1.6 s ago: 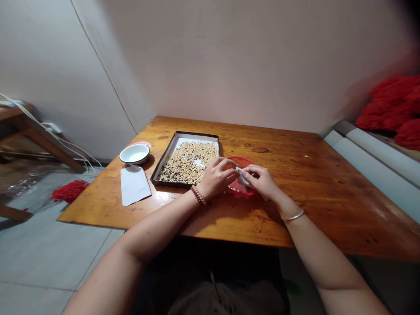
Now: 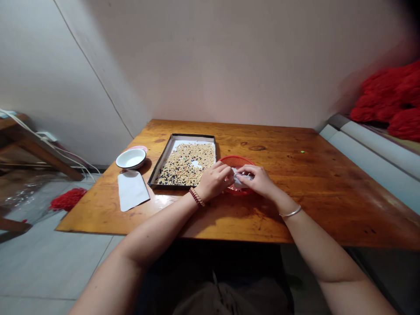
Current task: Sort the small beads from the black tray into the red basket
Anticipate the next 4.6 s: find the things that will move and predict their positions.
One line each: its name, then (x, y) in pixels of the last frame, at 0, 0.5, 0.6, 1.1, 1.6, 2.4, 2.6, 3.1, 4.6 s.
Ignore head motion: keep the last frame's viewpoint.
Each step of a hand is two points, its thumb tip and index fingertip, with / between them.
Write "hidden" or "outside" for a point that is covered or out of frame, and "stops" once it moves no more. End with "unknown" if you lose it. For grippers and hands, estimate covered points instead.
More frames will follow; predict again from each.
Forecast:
left hand: (233, 175)/(229, 177) (233, 177)/(231, 177) (234, 177)/(232, 177) (234, 176)/(233, 175) (232, 177)/(232, 177) (234, 175)/(233, 173) (234, 174)/(233, 172) (233, 175)/(227, 173) (199, 164)/(199, 161)

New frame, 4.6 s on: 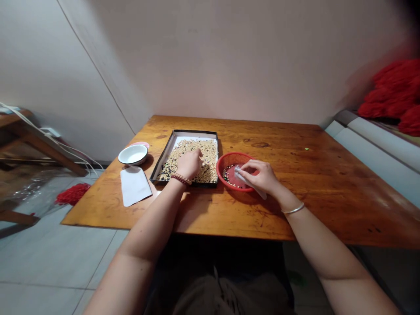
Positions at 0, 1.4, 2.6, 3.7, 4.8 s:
left hand: (201, 161)/(200, 157) (207, 167)/(204, 165) (208, 167)/(205, 171) (210, 163)/(208, 164) (236, 173)/(235, 170)
right hand: (239, 171)/(240, 173) (241, 170)/(239, 170) (241, 169)/(240, 170) (245, 165)/(244, 166) (239, 172)/(237, 172)

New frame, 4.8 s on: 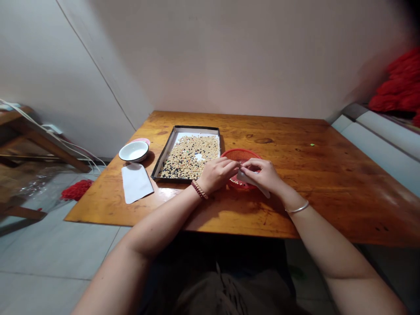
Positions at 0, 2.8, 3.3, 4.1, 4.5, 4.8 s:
white paper tissue: (247, 177) (243, 162) (244, 162) (246, 161) stops
left hand: (239, 170)/(238, 167) (248, 210)/(263, 207) (198, 161)/(196, 155) (188, 149)/(188, 150) (231, 165)/(231, 166) (231, 167)/(232, 166)

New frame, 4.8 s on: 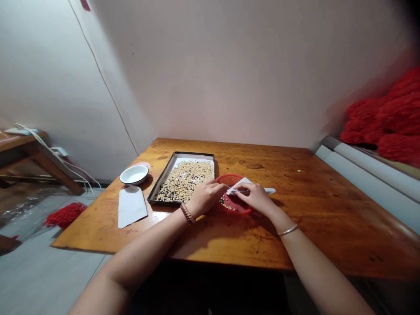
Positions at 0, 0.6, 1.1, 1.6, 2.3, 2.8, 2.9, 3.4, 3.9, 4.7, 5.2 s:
white paper tissue: (241, 185) (242, 185) (244, 185) (246, 185) (246, 186) (245, 187) (245, 186) (245, 187) (241, 193) (240, 196) (238, 198)
left hand: (225, 192)/(226, 190) (227, 193)/(226, 192) (229, 195)/(227, 192) (229, 197)/(226, 199) (229, 198)/(227, 197) (229, 196)/(223, 197) (229, 196)/(223, 197) (229, 197)/(225, 197) stops
right hand: (236, 192)/(232, 190) (236, 191)/(233, 191) (234, 191)/(232, 192) (232, 194)/(228, 195) (232, 197)/(227, 199) (231, 197)/(228, 197) (231, 197)/(227, 196) (231, 197)/(228, 195) (232, 196)/(229, 194) (234, 196)/(233, 196) (233, 198)/(234, 198)

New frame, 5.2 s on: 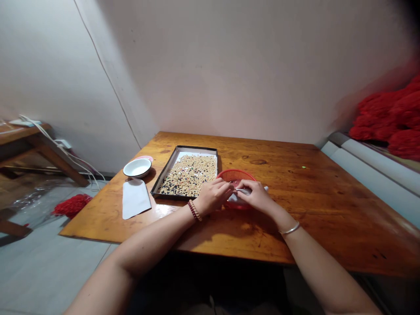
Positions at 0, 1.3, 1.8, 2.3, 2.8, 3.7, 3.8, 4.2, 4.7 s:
right hand: (236, 192)/(237, 193) (236, 191)/(234, 190) (237, 188)/(236, 194) (236, 189)/(235, 194) (241, 182)/(244, 192) (237, 188)/(233, 192) (236, 189)/(233, 192) (237, 188)/(232, 190) (238, 192)/(232, 190)

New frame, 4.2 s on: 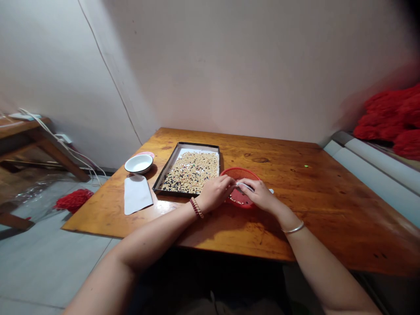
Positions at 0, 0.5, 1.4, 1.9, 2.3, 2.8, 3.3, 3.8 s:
white paper tissue: (245, 186) (245, 186) (244, 187) (244, 186) (247, 185) (247, 186) (252, 180) (253, 179)
left hand: (235, 186)/(233, 185) (233, 186)/(233, 187) (238, 189)/(236, 187) (237, 188)/(234, 188) (238, 189)/(236, 186) (237, 188)/(234, 187) (206, 173)/(203, 173) (204, 174)/(202, 176)
right hand: (239, 186)/(234, 187) (240, 190)/(234, 187) (240, 184)/(237, 191) (240, 184)/(237, 187) (239, 184)/(239, 187) (238, 186)/(236, 188) (245, 177)/(246, 182) (248, 176)/(247, 181)

